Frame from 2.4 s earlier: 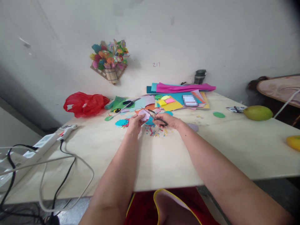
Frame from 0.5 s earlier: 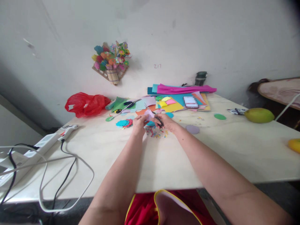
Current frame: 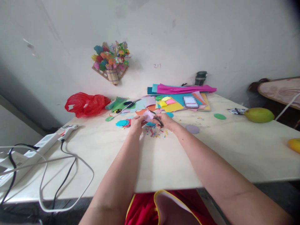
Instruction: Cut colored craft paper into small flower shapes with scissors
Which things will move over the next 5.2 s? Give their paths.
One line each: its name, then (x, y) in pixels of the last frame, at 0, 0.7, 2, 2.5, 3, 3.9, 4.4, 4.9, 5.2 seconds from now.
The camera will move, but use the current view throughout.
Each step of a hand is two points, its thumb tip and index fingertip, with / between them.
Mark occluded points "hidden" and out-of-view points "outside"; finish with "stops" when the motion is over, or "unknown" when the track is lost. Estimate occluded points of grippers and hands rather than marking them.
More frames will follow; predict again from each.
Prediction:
black-handled scissors: (157, 119) (159, 119) (158, 120) (158, 119) (162, 113) (162, 111) (162, 112) (161, 113) (159, 122)
lilac paper flower cutout: (148, 116) (149, 117) (149, 118) (149, 117) (150, 119) (155, 122) (152, 120) (150, 117) (150, 118)
left hand: (147, 116)/(143, 118) (148, 117)/(144, 119) (148, 118)/(144, 119) (148, 117)/(144, 118) (150, 119)/(145, 121) (154, 121)/(149, 123) (151, 117)/(149, 121) (149, 115)/(147, 120) (150, 115)/(148, 119)
right hand: (149, 123)/(153, 121) (153, 122)/(157, 123) (152, 125)/(154, 122) (151, 124)/(154, 121) (155, 116)/(158, 114) (156, 115)/(157, 112) unknown

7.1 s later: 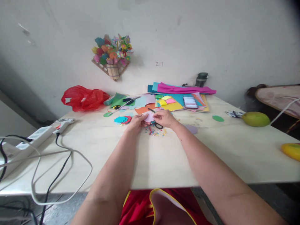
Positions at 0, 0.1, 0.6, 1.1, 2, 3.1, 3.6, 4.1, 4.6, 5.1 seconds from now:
lilac paper flower cutout: (149, 116) (149, 116) (150, 117) (152, 116) (151, 116) (153, 114) (153, 112) (153, 112) (155, 117) (156, 115)
left hand: (148, 115)/(148, 118) (149, 115)/(149, 118) (151, 117)/(148, 119) (150, 113)/(150, 119) (154, 116)/(150, 119) (154, 117)/(151, 121) (153, 118)/(151, 118) (152, 116)/(151, 117) (156, 119)/(153, 121) (156, 120)/(151, 120)
right hand: (155, 119)/(151, 119) (155, 119)/(151, 119) (154, 114)/(154, 114) (153, 114)/(155, 117) (153, 111)/(154, 116) (154, 113)/(156, 117) (156, 110)/(156, 114) (155, 111)/(156, 116) (154, 112)/(157, 116) (156, 111)/(160, 116)

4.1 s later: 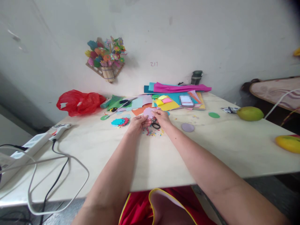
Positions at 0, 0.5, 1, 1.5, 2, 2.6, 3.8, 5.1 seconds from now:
left hand: (149, 116)/(148, 118) (152, 119)/(150, 122) (152, 121)/(148, 120) (152, 123)/(150, 121) (151, 123)/(151, 121) (147, 118)/(148, 119) (149, 119)/(148, 119) (149, 119)/(148, 119)

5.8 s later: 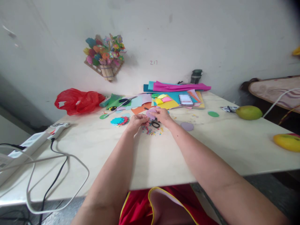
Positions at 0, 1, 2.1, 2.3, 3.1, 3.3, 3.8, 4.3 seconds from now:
lilac paper flower cutout: (151, 113) (152, 113) (150, 114) (150, 114) (149, 115) (149, 115) (147, 114) (140, 113)
left hand: (151, 119)/(148, 120) (147, 113)/(149, 118) (152, 119)/(146, 119) (152, 120)/(147, 119) (150, 117)/(147, 119) (150, 117)/(148, 119) (151, 116)/(149, 117) (143, 113)/(142, 114)
right hand: (149, 112)/(152, 116) (149, 111)/(149, 114) (149, 112)/(154, 116) (149, 112)/(157, 116) (151, 109)/(152, 114) (150, 114)/(155, 117) (149, 112)/(152, 116) (156, 124)/(154, 119)

